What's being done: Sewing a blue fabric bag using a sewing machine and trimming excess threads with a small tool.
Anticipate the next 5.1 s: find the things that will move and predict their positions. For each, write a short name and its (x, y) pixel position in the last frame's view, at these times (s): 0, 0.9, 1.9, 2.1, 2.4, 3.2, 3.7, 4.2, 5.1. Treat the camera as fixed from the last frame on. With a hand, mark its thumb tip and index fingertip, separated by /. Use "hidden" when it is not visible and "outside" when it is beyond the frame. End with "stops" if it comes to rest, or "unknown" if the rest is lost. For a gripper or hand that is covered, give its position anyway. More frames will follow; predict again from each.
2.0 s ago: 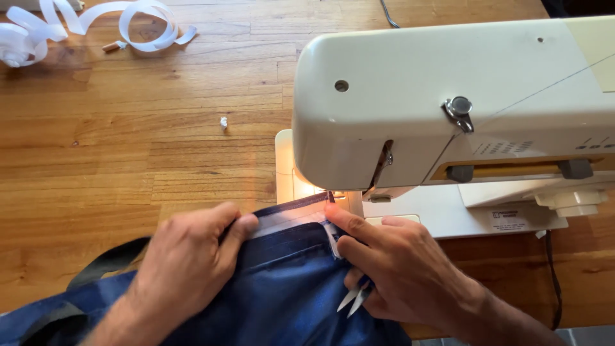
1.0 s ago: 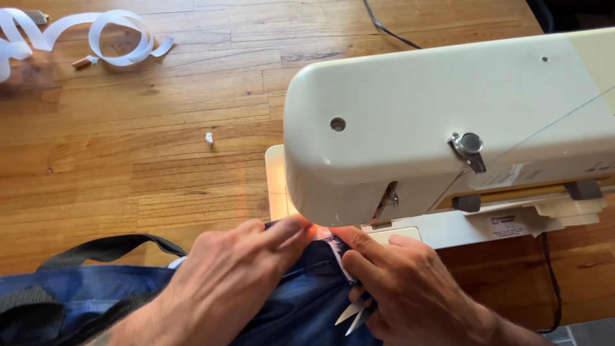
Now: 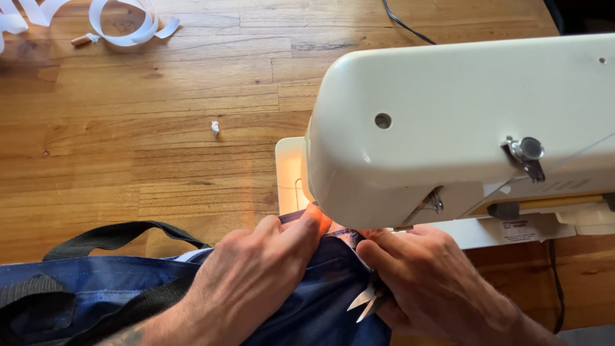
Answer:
blue fabric bag with black handles: (159, 293) (169, 290) (167, 281) (168, 279) (175, 279) (176, 273) (172, 269) (173, 276) (173, 278)
blue thread snips: (373, 293) (375, 297) (358, 300) (361, 305) (385, 282) (441, 230) stops
left hand: (292, 242)/(318, 217) (292, 248)/(317, 233) (308, 258)/(323, 233) (309, 262)/(328, 232) (317, 262)/(326, 231) (320, 253)/(327, 216) (313, 251)/(334, 215) (323, 251)/(328, 219) (315, 250)/(333, 214)
right hand: (376, 292)/(367, 264) (374, 285)/(365, 270) (370, 277)/(359, 268) (368, 280)/(365, 269) (402, 318)/(393, 300) (456, 210)/(440, 208) (411, 203)/(402, 193) (385, 210)/(385, 203) (391, 186)/(392, 175)

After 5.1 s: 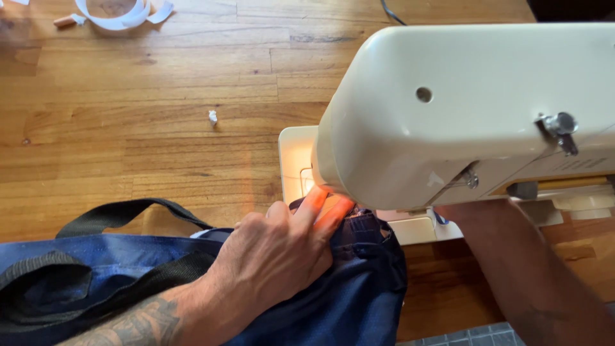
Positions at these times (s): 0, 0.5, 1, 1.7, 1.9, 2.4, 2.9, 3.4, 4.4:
blue fabric bag with black handles: (178, 269) (181, 261) (178, 263) (186, 261) (183, 262) (267, 309) (227, 285) (225, 287) (236, 297)
left hand: (322, 238)/(340, 203) (318, 241)/(338, 206) (314, 236)/(338, 207) (322, 237)/(344, 203) (322, 241)/(346, 204) (325, 236)/(275, 196) (293, 198)/(255, 204) (283, 192)/(267, 198) (279, 225)/(332, 206)
right hand: (396, 175)/(396, 164) (416, 147)/(415, 144) (408, 154)/(407, 154) (420, 197)/(417, 200) (396, 218)/(397, 213) (361, 273)/(353, 244) (353, 251)/(354, 230) (361, 268)/(337, 236) (350, 258)/(360, 245)

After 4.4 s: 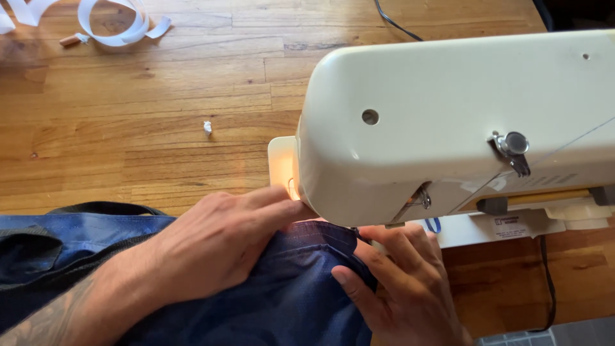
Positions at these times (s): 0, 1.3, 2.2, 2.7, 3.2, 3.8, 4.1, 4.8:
blue fabric bag with black handles: (221, 308) (156, 266) (169, 283) (172, 278) (163, 274) (219, 298) (199, 271) (142, 264)
left hand: (266, 236)/(318, 217) (316, 265)/(317, 256) (319, 269)/(331, 265) (320, 264)/(328, 265) (303, 246)/(321, 232) (242, 221)/(193, 222) (253, 192)/(202, 181) (306, 237)/(331, 215)
right hand: (338, 269)/(350, 256) (395, 255)/(350, 238) (367, 234)/(381, 232) (411, 243)/(389, 239) (392, 280)/(356, 233) (356, 272)/(353, 231) (355, 265)/(351, 228) (352, 264)/(351, 230)

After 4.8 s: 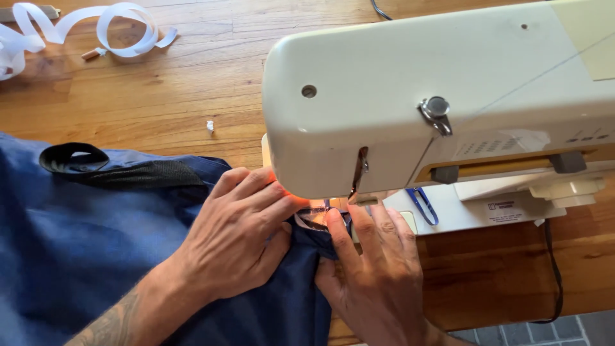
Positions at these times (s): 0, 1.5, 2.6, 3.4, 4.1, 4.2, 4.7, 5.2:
blue fabric bag with black handles: (135, 245) (148, 262) (159, 263) (141, 275) (137, 289) (139, 288) (124, 292) (74, 320)
left hand: (286, 223)/(310, 203) (307, 253)/(319, 205) (310, 243)/(326, 201) (315, 244)/(324, 199) (312, 247)/(326, 201) stops
right hand: (336, 251)/(332, 217) (345, 254)/(333, 215) (348, 250)/(334, 215) (349, 251)/(334, 216) (351, 254)/(334, 215) (350, 254)/(334, 215) (349, 256)/(334, 214) (389, 188)/(422, 201)

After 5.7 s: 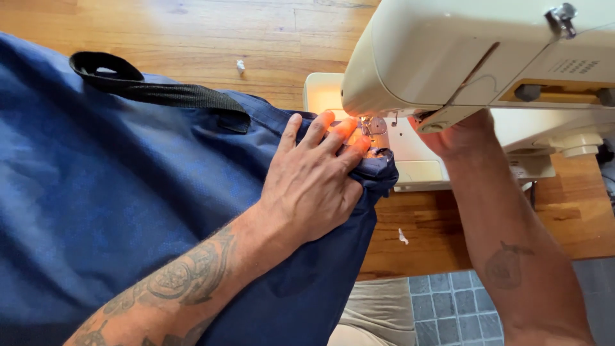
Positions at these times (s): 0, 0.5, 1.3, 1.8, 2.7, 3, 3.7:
blue fabric bag with black handles: (173, 187) (181, 187) (154, 203) (146, 197) (148, 205) (138, 226) (138, 226)
left hand: (356, 183)/(367, 140) (341, 185)/(345, 156) (318, 201)/(335, 192) (305, 209)/(318, 188) (345, 153)/(327, 146) (321, 137)/(308, 126) (328, 122)/(326, 113)
right hand: (414, 123)/(448, 117) (430, 137)/(469, 126) (342, 151)/(336, 148) (384, 176)/(389, 167) (338, 188)/(332, 186) (355, 200)/(351, 188) (505, 143)/(497, 160)

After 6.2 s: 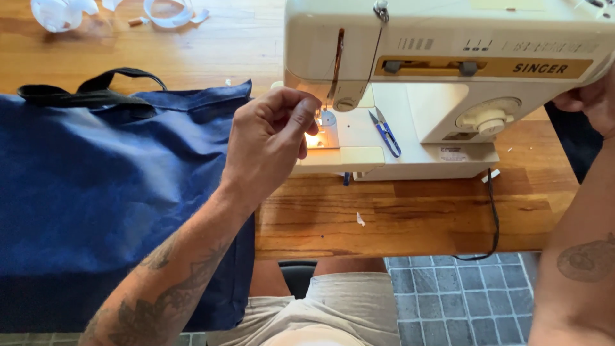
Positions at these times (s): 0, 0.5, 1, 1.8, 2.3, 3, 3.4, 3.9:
left hand: (314, 101)/(318, 115) (309, 140)/(317, 145) (308, 169)/(308, 176) (310, 135)/(313, 133) (307, 125)/(305, 129) (299, 106)/(307, 96) stops

